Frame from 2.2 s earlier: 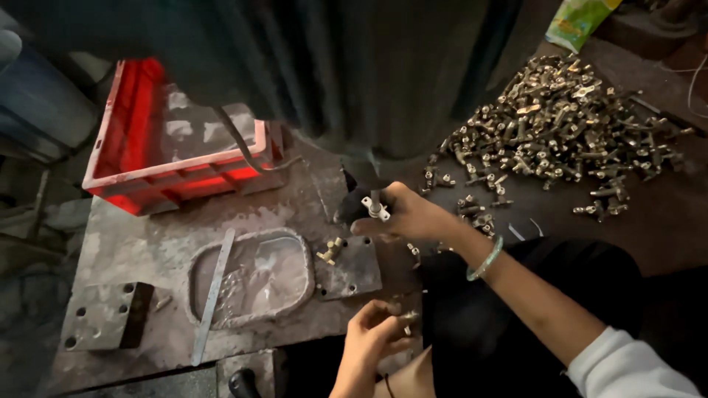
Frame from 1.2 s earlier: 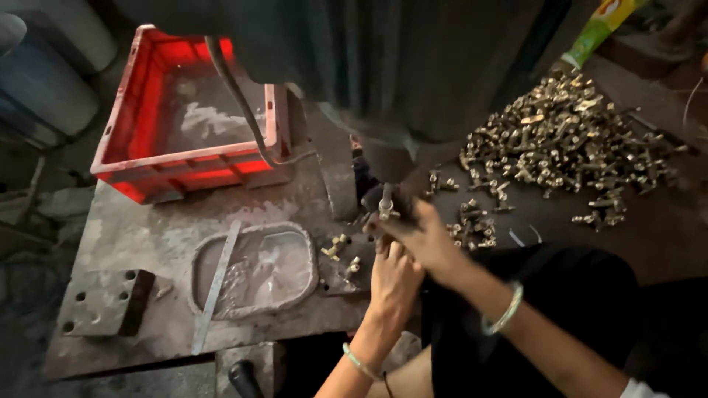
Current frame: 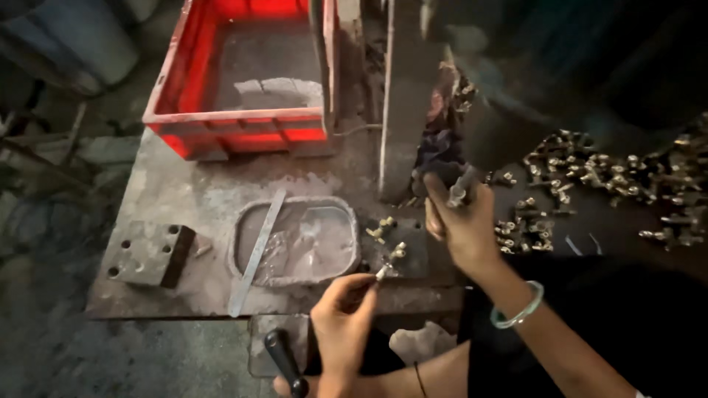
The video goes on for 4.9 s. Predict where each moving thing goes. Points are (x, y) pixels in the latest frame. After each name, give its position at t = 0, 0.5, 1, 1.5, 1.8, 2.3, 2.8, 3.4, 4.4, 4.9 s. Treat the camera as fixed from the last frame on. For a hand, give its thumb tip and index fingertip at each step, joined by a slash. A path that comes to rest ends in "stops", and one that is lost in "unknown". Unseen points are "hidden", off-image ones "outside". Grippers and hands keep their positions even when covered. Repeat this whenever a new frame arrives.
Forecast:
brass T-shaped valve body: (458, 193) (455, 189) (450, 182) (451, 189) (452, 196) (443, 228) (384, 342) hidden hidden hidden
brass T-shaped valve body: (397, 253) (397, 253) (397, 253) (397, 253) (397, 253) (397, 253) (397, 253) (436, 246) (463, 185) (462, 186)
yellow brass T-fitting: (381, 230) (381, 230) (380, 248) (379, 263) (383, 270) (381, 243) (380, 220) stops
dark cloth-wrapped holder tool: (445, 180) (439, 173) (437, 165) (434, 173) (436, 179) (426, 218) (423, 295) (432, 220) (437, 182) (435, 180)
left hand: (375, 291)/(371, 279) (383, 273)/(376, 265) (382, 237)/(380, 214) (376, 271)/(366, 251) (385, 274)/(371, 249) (398, 238)/(413, 214) (363, 322)/(370, 311) (450, 250)/(440, 221) (487, 334)/(507, 315) (482, 253)/(488, 239)
right hand: (427, 176)/(435, 199) (425, 175)/(427, 191) (424, 167)/(437, 187) (419, 177)/(437, 198) (422, 178)/(427, 198) (426, 226)/(426, 226) (435, 303)/(424, 278) (426, 250)/(421, 226) (425, 196)/(435, 197) (424, 194)/(438, 206)

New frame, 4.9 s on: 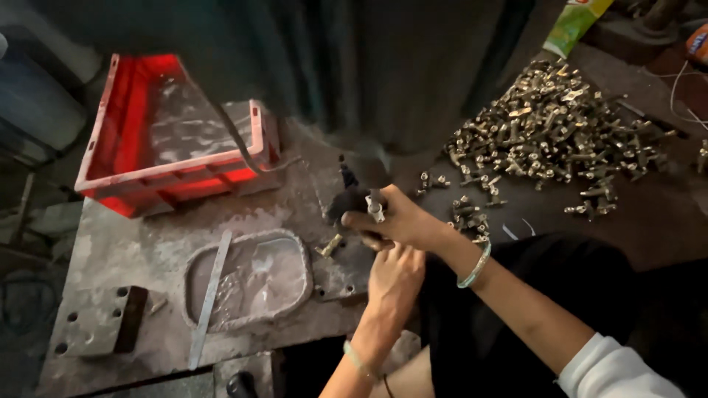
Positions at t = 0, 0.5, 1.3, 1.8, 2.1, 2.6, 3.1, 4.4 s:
brass T-shaped valve body: hidden (407, 281) hidden hidden hidden hidden (348, 263) (348, 263)
dark cloth-wrapped holder tool: (352, 206) (350, 210) (353, 209) (350, 207) (351, 210) (350, 205) (352, 202) (359, 193)
small brass valve pin: hidden hidden hidden (410, 255) (410, 255) (410, 255) hidden (340, 284)
left hand: (423, 262)/(425, 247) (395, 301)/(394, 270) (374, 292)/(379, 266) (388, 294)/(385, 267) (392, 293)/(388, 272) (394, 279)/(393, 254) (416, 267)/(414, 254) (344, 300)/(337, 293)
right hand: (343, 221)/(360, 229) (345, 226)/(360, 233) (346, 226)/(359, 233) (342, 223)/(363, 236) (342, 223)/(358, 234) (342, 221)/(359, 233) (342, 215)/(359, 229) (346, 199)/(356, 212)

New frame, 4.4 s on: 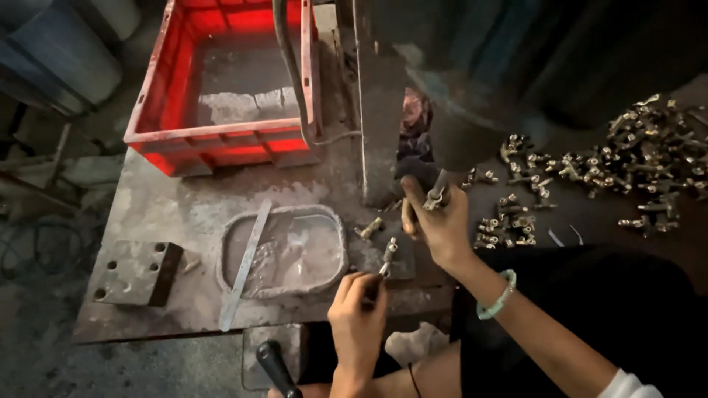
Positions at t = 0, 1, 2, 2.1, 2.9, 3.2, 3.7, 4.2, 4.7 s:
brass T-shaped valve body: (436, 198) (436, 198) (364, 279) (314, 182) hidden hidden hidden hidden hidden
brass T-shaped valve body: (391, 250) (391, 250) (391, 250) (391, 250) (435, 188) (426, 194) (419, 198) (424, 201) (419, 195)
yellow brass T-fitting: (370, 229) (373, 260) (367, 225) stops
dark cloth-wrapped holder tool: (419, 178) (421, 180) (422, 265) (407, 251) (453, 204) (446, 209) (448, 195) (452, 193) (446, 187)
left hand: (385, 286)/(378, 278) (380, 271)/(365, 251) (337, 290)/(340, 278) (296, 233)/(294, 214) (444, 227)/(427, 195) (434, 225)/(422, 196) (488, 271)/(493, 256) (490, 241)/(497, 221) (420, 287)/(423, 260)
right hand: (406, 183)/(412, 198) (408, 183)/(415, 194) (424, 298)/(419, 284) (429, 276)/(414, 265) (438, 206)/(430, 198) (431, 220)/(420, 206) (431, 209)/(422, 210) (441, 215)/(426, 205) (437, 211)/(423, 205)

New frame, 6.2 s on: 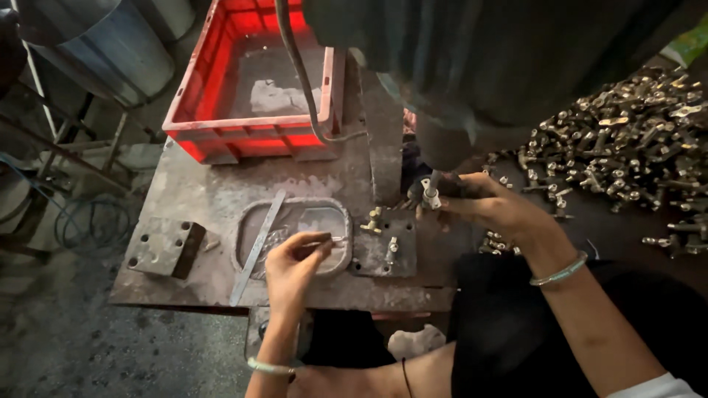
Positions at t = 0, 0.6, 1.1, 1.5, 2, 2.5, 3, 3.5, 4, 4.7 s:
brass T-shaped valve body: (429, 193) (434, 192) (425, 197) (422, 200) (425, 199) (423, 200) (423, 195) (421, 200) (426, 195) (401, 250)
yellow brass T-fitting: (373, 221) (373, 221) (373, 221) hidden hidden hidden hidden (370, 258) (386, 227) (372, 228)
dark cloth-wrapped holder tool: (451, 187) (456, 188) (445, 209) (441, 216) (450, 206) (447, 211) (442, 213) (438, 218) (448, 211) (426, 261)
small brass valve pin: (335, 241) (389, 263) hidden hidden hidden hidden hidden hidden hidden hidden
left hand: (328, 247)/(328, 237) (389, 276)/(381, 268) (391, 266)/(375, 244) (372, 252)/(367, 215) (375, 245)/(372, 214) (377, 243)/(373, 213) (381, 249)/(374, 220) (371, 260)/(367, 243) (381, 241)/(364, 213) (394, 269)/(391, 253)
right hand: (440, 205)/(422, 203) (439, 204)/(426, 201) (426, 212)/(419, 207) (419, 218)/(415, 213) (431, 209)/(418, 204) (427, 213)/(418, 201) (422, 213)/(412, 203) (420, 215)/(411, 207) (426, 213)/(416, 211) (411, 277)/(412, 264)

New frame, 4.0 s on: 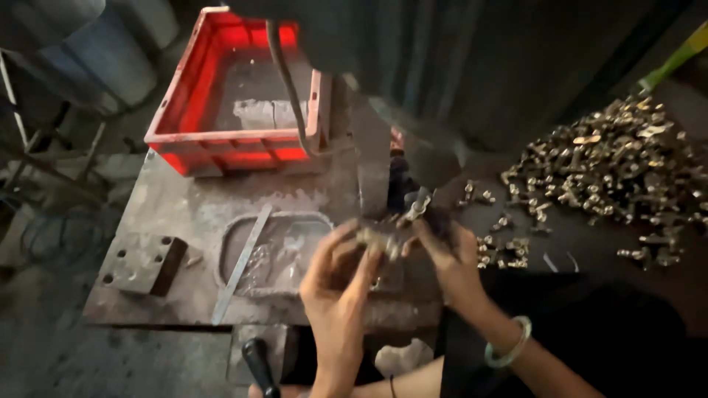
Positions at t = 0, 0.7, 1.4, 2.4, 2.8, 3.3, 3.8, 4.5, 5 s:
brass T-shaped valve body: (417, 207) (392, 261) hidden hidden hidden hidden hidden hidden hidden
brass T-shaped valve body: hidden hidden (413, 224) (417, 207) (412, 205) (418, 207) stops
brass T-shaped valve body: hidden hidden hidden hidden (435, 274) (408, 265) (385, 257) stops
yellow brass T-fitting: (378, 240) (364, 240) stops
dark cloth-wrapped holder tool: (438, 223) (417, 272) (435, 237) (439, 212) (434, 205) (441, 207) (439, 224) stops
small brass valve pin: hidden hidden hidden hidden hidden (434, 257) (403, 273) (333, 254) (376, 271)
left hand: (374, 254)/(357, 225) (386, 280)/(383, 265) (413, 242)/(404, 217) (456, 256)/(458, 249) (432, 287)/(431, 267) (382, 273)/(384, 247) (387, 297)/(396, 281) (326, 265)/(327, 256) (378, 289)/(372, 279)
right hand: (417, 225)/(407, 223) (402, 288)/(402, 275) (419, 241)/(412, 226) (422, 224)/(411, 214) (420, 220)/(409, 219) (425, 221)/(413, 217) (420, 224)/(413, 222) (421, 221)/(411, 217) (420, 218)/(412, 210)

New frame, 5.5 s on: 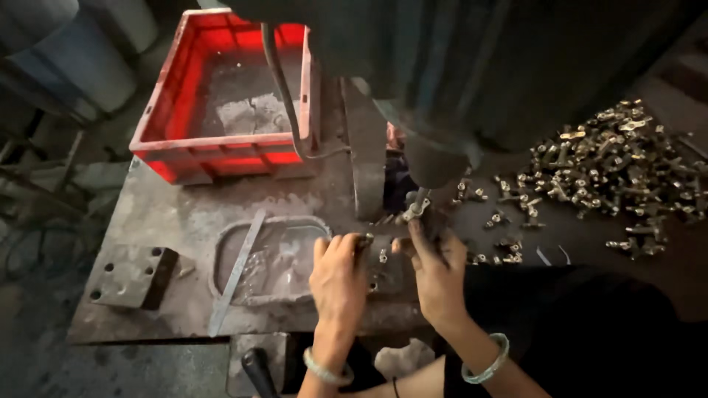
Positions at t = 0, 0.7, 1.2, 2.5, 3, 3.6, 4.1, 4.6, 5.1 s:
brass T-shaped valve body: (416, 209) (404, 239) (371, 327) hidden hidden hidden hidden hidden hidden
brass T-shaped valve body: (383, 256) (383, 256) (383, 256) (415, 216) (408, 209) (420, 209) (419, 211) (414, 216) (408, 213)
brass T-shaped valve body: hidden hidden hidden hidden hidden hidden hidden (431, 317) (380, 270)
dark cloth-wrapped holder tool: (433, 227) (426, 253) (423, 304) (439, 223) (426, 229) (438, 226) (438, 226) (440, 211) (436, 209)
left hand: (362, 260)/(359, 244) (388, 258)/(396, 233) (354, 326)/(360, 313) (397, 260)/(398, 243) (453, 268)/(449, 256) (456, 274)/(454, 276) (462, 270)/(463, 261) (423, 318)/(426, 308) (372, 287)/(376, 254)
right hand: (415, 225)/(407, 220) (411, 259)/(410, 236) (418, 321)/(423, 313) (418, 230)/(410, 231) (405, 225)/(401, 220) (417, 225)/(411, 215) (416, 228)/(407, 221) (426, 231)/(404, 218) (421, 227)/(403, 215)

